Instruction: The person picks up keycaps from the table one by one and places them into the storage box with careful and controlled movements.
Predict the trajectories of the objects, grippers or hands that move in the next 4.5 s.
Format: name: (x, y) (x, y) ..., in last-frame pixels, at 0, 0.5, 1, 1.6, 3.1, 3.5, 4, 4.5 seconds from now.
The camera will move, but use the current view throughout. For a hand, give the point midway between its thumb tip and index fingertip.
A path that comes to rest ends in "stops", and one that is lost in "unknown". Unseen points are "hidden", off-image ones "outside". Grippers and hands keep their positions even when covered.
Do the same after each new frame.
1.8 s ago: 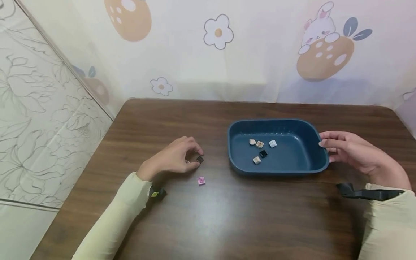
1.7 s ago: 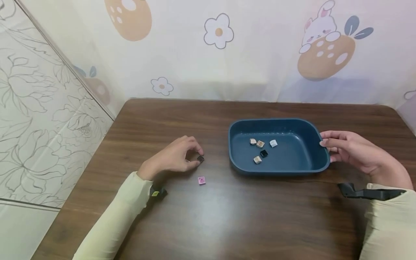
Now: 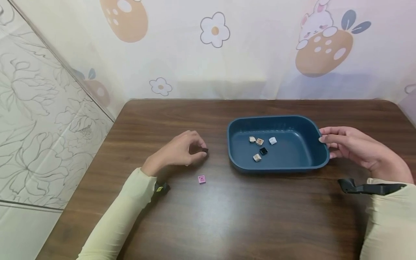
black keycap: (205, 150) (207, 149) (213, 145) (219, 143) (229, 135) (236, 135) (240, 137) (250, 137)
left hand: (211, 153) (213, 152) (219, 148) (225, 147) (236, 139) (242, 138) (247, 139) (257, 140)

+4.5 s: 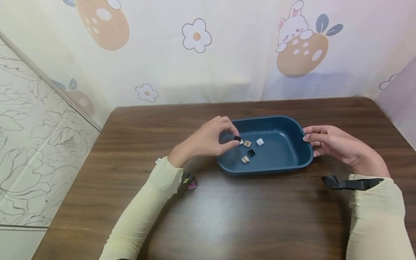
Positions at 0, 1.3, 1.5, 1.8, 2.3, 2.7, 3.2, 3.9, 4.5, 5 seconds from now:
black keycap: (237, 139) (251, 143) (252, 143) (249, 144) (243, 146) (238, 148) stops
left hand: (244, 142) (257, 146) (259, 146) (259, 146) (254, 140) (244, 136) (222, 133) (195, 140) (187, 144) (183, 147)

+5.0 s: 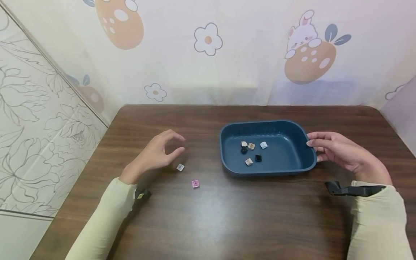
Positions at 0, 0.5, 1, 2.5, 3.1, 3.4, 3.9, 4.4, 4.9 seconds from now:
white keycap: hidden hidden hidden (165, 159) (164, 158) (164, 158) (168, 154) (172, 151) (178, 148)
left hand: (189, 146) (184, 149) (180, 151) (171, 162) (170, 161) (171, 161) (174, 156) (179, 154) (184, 150)

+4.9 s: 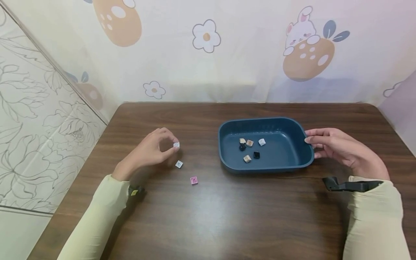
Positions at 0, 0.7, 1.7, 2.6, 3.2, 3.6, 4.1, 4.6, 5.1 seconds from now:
white keycap: (176, 145) (186, 140) (196, 136) (201, 137) (202, 137) (205, 136) (206, 135) (208, 134) (210, 132)
left hand: (183, 148) (193, 142) (203, 140) (208, 140) (209, 140) (213, 138) (213, 138) (214, 136) (217, 136)

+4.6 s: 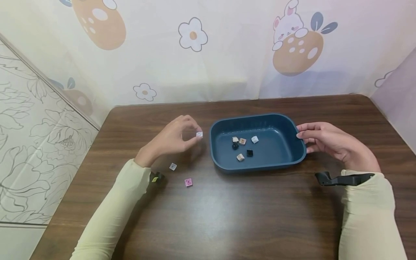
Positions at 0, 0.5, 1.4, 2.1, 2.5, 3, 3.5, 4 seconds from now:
white keycap: (200, 134) (202, 133) (208, 133) (217, 135) (223, 136) (227, 136) (231, 137) (237, 135)
left hand: (206, 136) (208, 136) (216, 135) (224, 137) (230, 138) (234, 139) (239, 139) (244, 136)

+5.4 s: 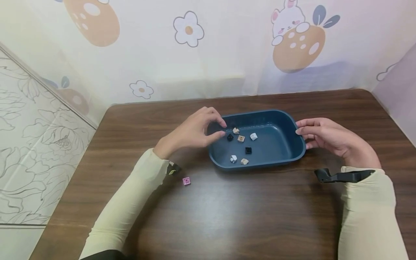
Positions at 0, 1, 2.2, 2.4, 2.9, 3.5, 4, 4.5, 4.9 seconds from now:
left hand: (230, 131) (204, 134) (186, 144) (184, 145) (180, 150) (179, 158) (179, 165) stops

